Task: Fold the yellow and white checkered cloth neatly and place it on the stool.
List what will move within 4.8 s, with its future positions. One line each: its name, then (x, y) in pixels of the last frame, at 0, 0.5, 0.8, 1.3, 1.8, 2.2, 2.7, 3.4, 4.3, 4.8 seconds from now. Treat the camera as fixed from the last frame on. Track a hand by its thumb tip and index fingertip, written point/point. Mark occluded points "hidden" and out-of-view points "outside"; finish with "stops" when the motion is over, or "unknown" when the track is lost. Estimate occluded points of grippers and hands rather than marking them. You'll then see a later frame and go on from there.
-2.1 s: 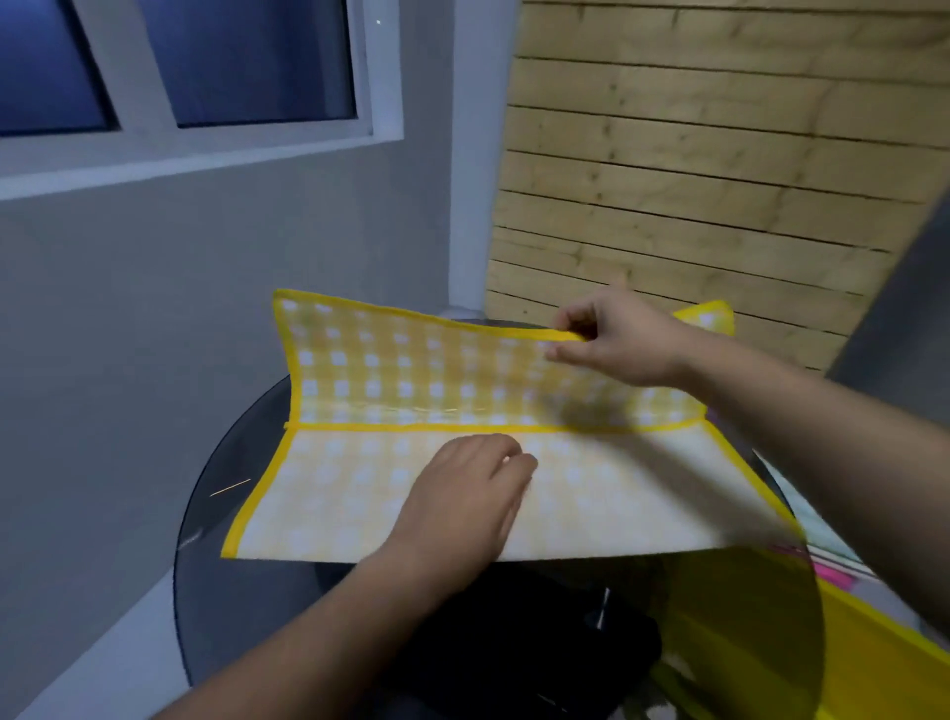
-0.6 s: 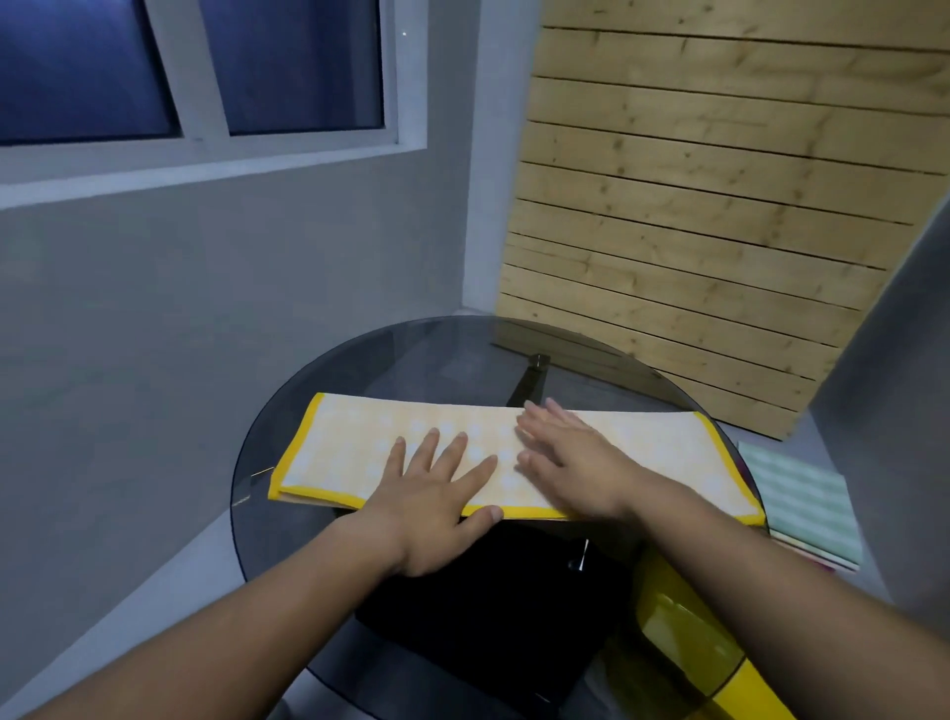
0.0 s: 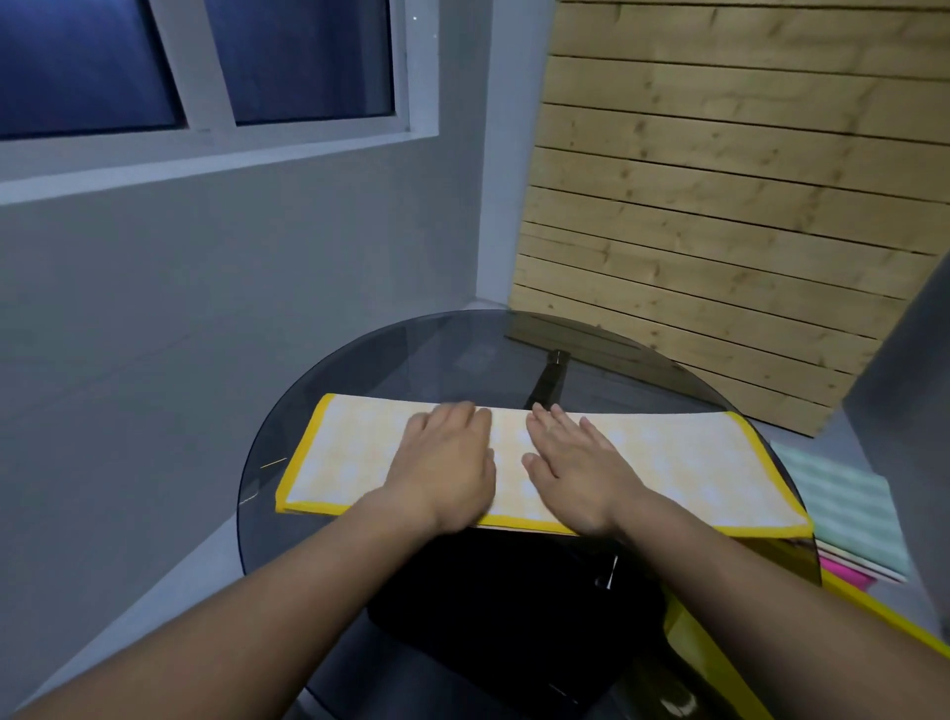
yellow and white checkered cloth: (520, 466) (515, 468) (525, 468) (513, 462) (548, 493) (563, 500) (561, 514) (564, 544) (556, 456) (541, 447)
left hand: (495, 443)/(492, 415) (425, 418)/(385, 382) (451, 447)/(465, 411) (455, 452)/(455, 410) (531, 528)/(471, 496) (549, 599)/(550, 525) outside/(554, 684) outside/(567, 705) (507, 386)/(517, 404) (497, 474)/(471, 442)
right hand: (528, 449)/(530, 408) (528, 451)/(528, 409) (535, 453)/(539, 411) (659, 425)/(677, 394) (575, 480)/(592, 514) (594, 510)/(592, 471) outside/(609, 714) outside (607, 512)/(619, 524) (599, 478)/(602, 448)

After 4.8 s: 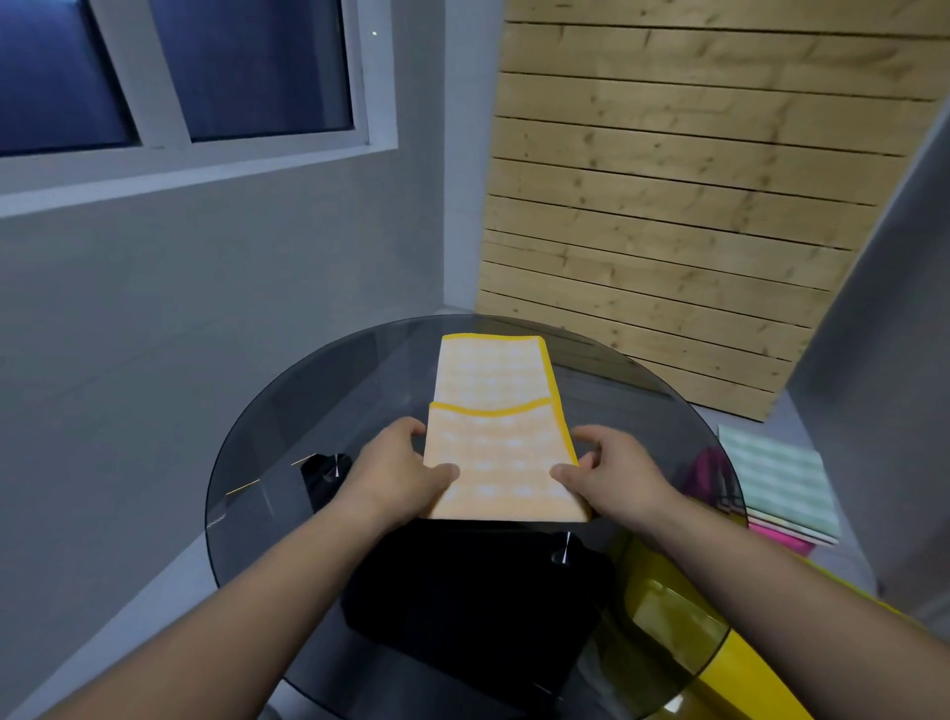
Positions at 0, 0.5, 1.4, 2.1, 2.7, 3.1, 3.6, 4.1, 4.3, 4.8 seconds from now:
left hand: (457, 465)/(433, 436) (455, 467)/(430, 474) (483, 477)/(478, 427) (490, 527)/(484, 476) (494, 521)/(486, 478) (485, 472)/(489, 467) (475, 379)/(453, 348) (447, 459)/(434, 465) (441, 455)/(429, 466) (420, 448)/(424, 446)
right hand: (553, 463)/(556, 435) (562, 459)/(558, 421) (497, 489)/(496, 440) (523, 541)/(533, 515) (535, 506)/(532, 518) (551, 469)/(548, 479) (556, 472)/(550, 456) (547, 467)/(566, 432) (546, 471)/(557, 461) (538, 473)/(543, 472)

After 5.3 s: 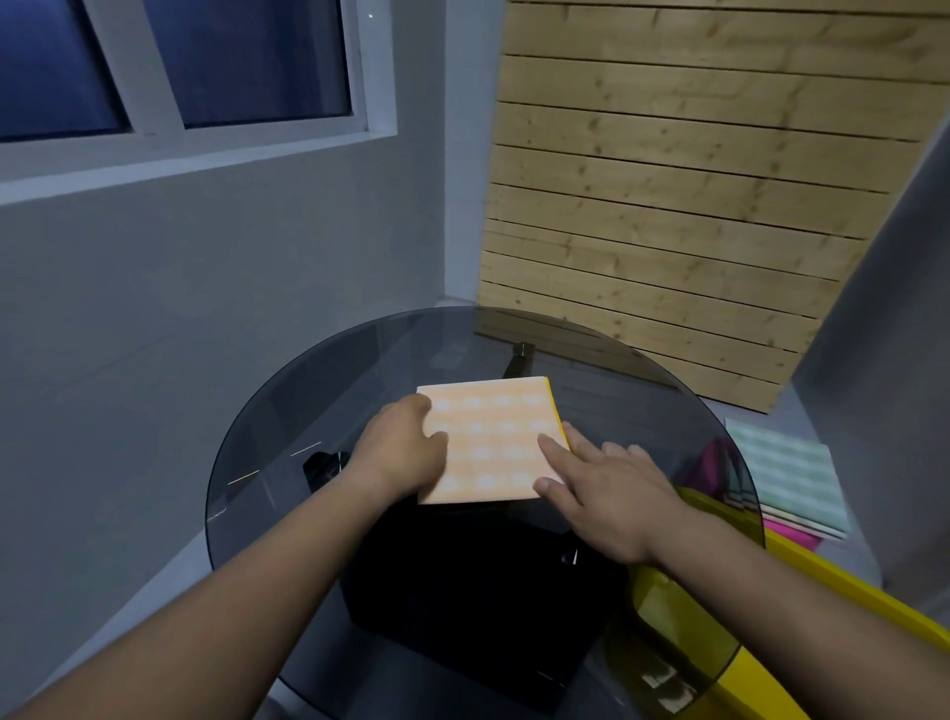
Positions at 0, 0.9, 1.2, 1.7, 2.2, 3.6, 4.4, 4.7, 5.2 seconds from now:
yellow and white checkered cloth: (490, 439) (492, 446) (505, 450) (506, 443) (507, 459) (823, 460) (789, 468) (799, 467) (848, 470)
stack of folded cloths with green checkered top: (785, 475) (785, 475) (785, 475) (785, 475) (785, 475) (785, 475) (799, 517) (805, 517) (853, 525)
left hand: (440, 432)/(431, 429) (489, 432)/(473, 391) (490, 434)/(465, 390) (473, 414)/(434, 385) (472, 464)/(444, 451) (808, 445)/(786, 441) (767, 460)/(731, 452) (775, 459)/(755, 456) (818, 459)/(790, 447)
right hand: (537, 475)/(537, 430) (496, 416)/(497, 379) (521, 414)/(529, 378) (550, 406)/(564, 390) (563, 463)/(568, 461) (861, 479)/(866, 473) (829, 490)/(849, 508) (839, 492)/(850, 499) (891, 503)/(909, 490)

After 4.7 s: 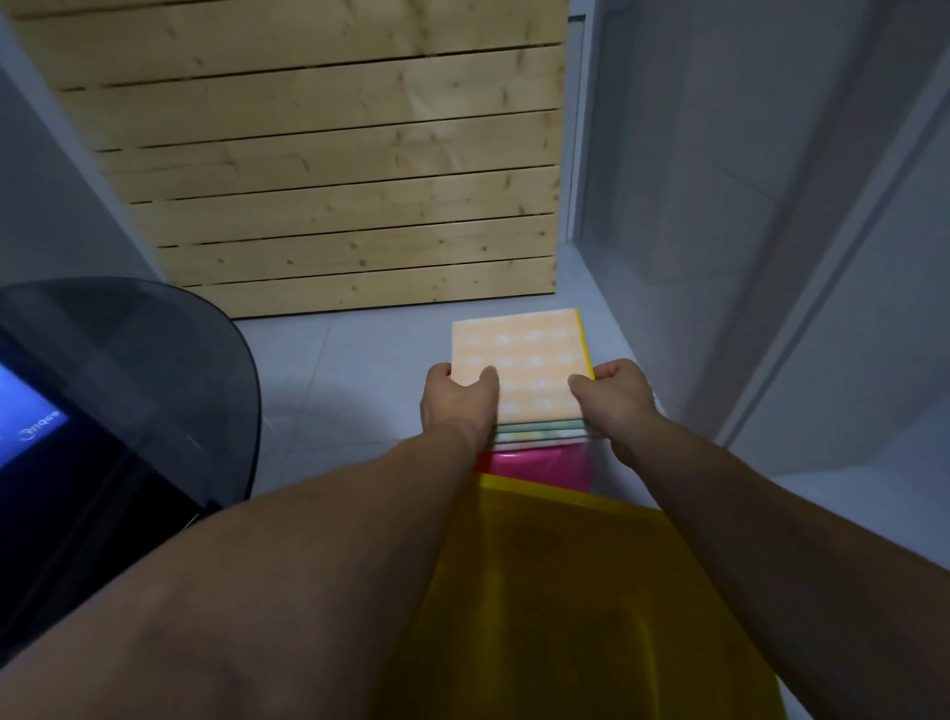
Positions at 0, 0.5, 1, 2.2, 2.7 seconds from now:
yellow and white checkered cloth: (521, 367) (551, 355) (553, 511) (511, 669) (516, 697)
stack of folded cloths with green checkered top: (536, 434) (565, 441) (582, 662) outside hidden
left hand: (487, 370)/(468, 373) (506, 358)/(475, 353) (501, 514)/(467, 497) (484, 668)/(446, 618) (494, 617)/(445, 578)
right hand: (574, 379)/(586, 383) (608, 380)/(627, 352) (629, 542)/(641, 513) (535, 671)/(563, 665) (555, 669)/(594, 657)

